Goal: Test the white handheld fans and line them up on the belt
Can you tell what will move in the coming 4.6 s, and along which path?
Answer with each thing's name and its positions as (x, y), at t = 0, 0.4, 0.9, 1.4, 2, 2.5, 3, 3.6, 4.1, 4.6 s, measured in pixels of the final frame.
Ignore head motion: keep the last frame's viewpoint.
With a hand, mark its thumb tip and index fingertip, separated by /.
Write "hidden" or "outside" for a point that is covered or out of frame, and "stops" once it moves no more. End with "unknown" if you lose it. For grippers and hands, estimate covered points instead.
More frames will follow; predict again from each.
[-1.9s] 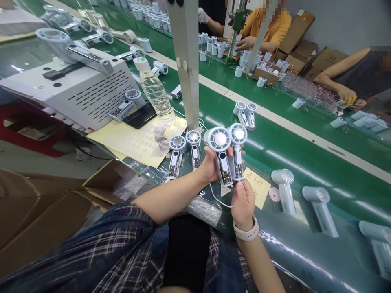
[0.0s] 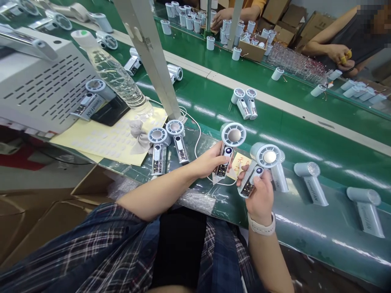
white handheld fan: (260, 168) (261, 168) (261, 167) (256, 170) (257, 174) (263, 175) (261, 178) (258, 188) outside (335, 210)
white handheld fan: (229, 147) (232, 149) (232, 150) (238, 156) (233, 159) (234, 159) (239, 164) (230, 172) (228, 173) (224, 176)
left hand: (233, 159)/(233, 151) (235, 161)/(236, 154) (236, 164)/(232, 153) (226, 156)/(231, 151) (233, 176)/(237, 161) (232, 166)/(237, 156) (230, 173)/(241, 155) (237, 177)/(238, 160) unknown
right hand: (253, 173)/(249, 168) (255, 173)/(250, 167) (254, 171)/(250, 167) (266, 171)/(252, 161) (265, 171)/(252, 170) (273, 174)/(268, 162) (266, 171)/(257, 165) (246, 185)/(260, 169) (309, 233)/(308, 224) (296, 215)/(320, 173)

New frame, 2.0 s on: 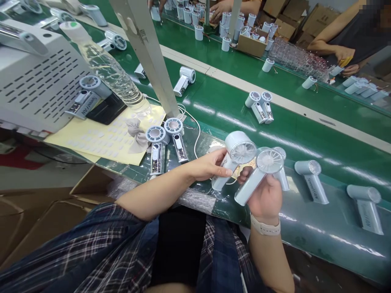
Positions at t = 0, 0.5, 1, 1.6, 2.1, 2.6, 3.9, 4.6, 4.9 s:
white handheld fan: (259, 174) (264, 173) (261, 175) (260, 184) outside (305, 184) (368, 210) stops
white handheld fan: (233, 158) (235, 158) (240, 164) (231, 172) (233, 179) (238, 196) (365, 210) stops
white handheld fan: (255, 106) (255, 106) (255, 106) (255, 106) (255, 106) (255, 106) (281, 114) (217, 133) (212, 128)
white handheld fan: (267, 106) (267, 106) (267, 106) (267, 106) (267, 106) (267, 106) (293, 111) (234, 127) (229, 123)
white charging cable: (196, 151) (196, 151) (196, 151) (196, 151) (196, 151) (196, 151) (196, 151) (196, 151) (210, 188)
left hand: (234, 176)/(238, 160) (232, 165)/(238, 154) (231, 172)/(242, 154) (238, 176)/(239, 159) unknown
right hand: (267, 170)/(253, 169) (275, 173)/(269, 161) (267, 170)/(258, 164) (247, 185)/(262, 168) (311, 234)/(310, 225) (299, 216)/(324, 173) (278, 116)/(282, 115) (245, 154)/(247, 154) (227, 169)/(230, 170)

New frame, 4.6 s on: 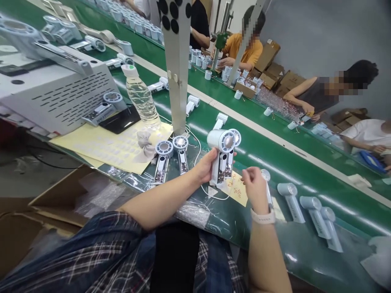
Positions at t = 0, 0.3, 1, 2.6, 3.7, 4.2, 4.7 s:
white handheld fan: (220, 153) (216, 149) (216, 151) (244, 173) (238, 165) stops
white handheld fan: (232, 150) (228, 146) (230, 150) (268, 180) (262, 183) (257, 184) (259, 185)
white charging cable: (216, 198) (209, 200) (208, 199) (207, 165) stops
left hand: (214, 148)/(230, 151) (210, 142)/(225, 150) (204, 142)/(222, 158) (237, 176)/(239, 176) (239, 184)/(240, 172) (237, 176)/(235, 168) (239, 179)/(238, 167)
right hand: (238, 173)/(240, 173) (222, 185)/(224, 186) (216, 184)/(215, 192) (252, 189)/(254, 177) (251, 194)/(250, 185) (249, 192)/(246, 186) (251, 189)/(248, 184)

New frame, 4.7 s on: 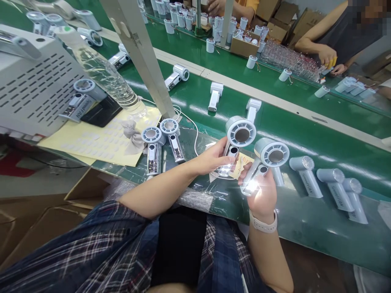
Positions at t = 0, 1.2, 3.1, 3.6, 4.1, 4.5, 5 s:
white handheld fan: (236, 143) (237, 152) (223, 151) (213, 151) (204, 152) (275, 178) (380, 198)
white handheld fan: (265, 164) (264, 170) (326, 217) (357, 237) outside (293, 209) outside
left hand: (238, 159)/(239, 145) (238, 171)/(239, 159) (213, 184)/(205, 127) unknown
right hand: (255, 169)/(252, 164) (270, 171)/(257, 171) (286, 210)/(297, 185) unknown

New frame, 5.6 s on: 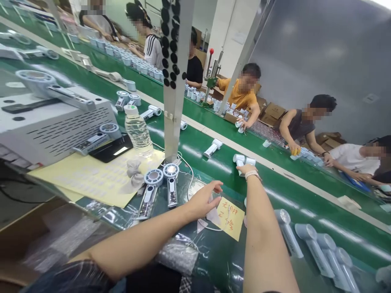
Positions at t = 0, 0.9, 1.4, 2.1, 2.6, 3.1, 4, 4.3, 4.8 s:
white handheld fan: (254, 182) (216, 188) (213, 186) (212, 184) (212, 185) (226, 193) (243, 204) (241, 206) (241, 209)
white handheld fan: (234, 180) (205, 189) (201, 184) (199, 182) (200, 184) (219, 190) (221, 192) stops
white charging cable: (208, 227) (200, 235) (192, 238) (193, 236) (199, 236) (196, 242) stops
left hand: (219, 198)/(223, 187) (209, 190)/(213, 184) (189, 176)/(206, 187) (186, 176)/(204, 187) (191, 181)/(209, 186) (216, 193)/(220, 195) (222, 212)/(222, 199) (222, 206)/(220, 197) (222, 203)/(220, 197)

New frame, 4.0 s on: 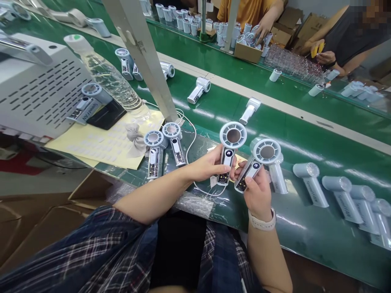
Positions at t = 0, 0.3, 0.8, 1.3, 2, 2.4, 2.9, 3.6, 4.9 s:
white handheld fan: (259, 161) (256, 163) (255, 165) (255, 164) (256, 165) (260, 168) (257, 194) (253, 192) (268, 189)
white handheld fan: (230, 148) (229, 147) (229, 149) (229, 148) (224, 139) (215, 154) (227, 189) (218, 183) (229, 177)
left hand: (233, 170)/(234, 155) (233, 163)/(231, 154) (232, 160)/(231, 154) (234, 158)/(230, 152) (230, 157)/(223, 142) (220, 172)/(213, 161) (216, 201)/(231, 189) (216, 186)/(232, 186) (226, 193)/(221, 173)
right hand: (245, 175)/(245, 166) (247, 173)/(245, 166) (248, 171)/(244, 167) (246, 170)/(245, 166) (249, 167)/(249, 167) (265, 168)/(252, 162) (266, 203)/(243, 188) (259, 200)/(254, 184) (251, 192)/(255, 183)

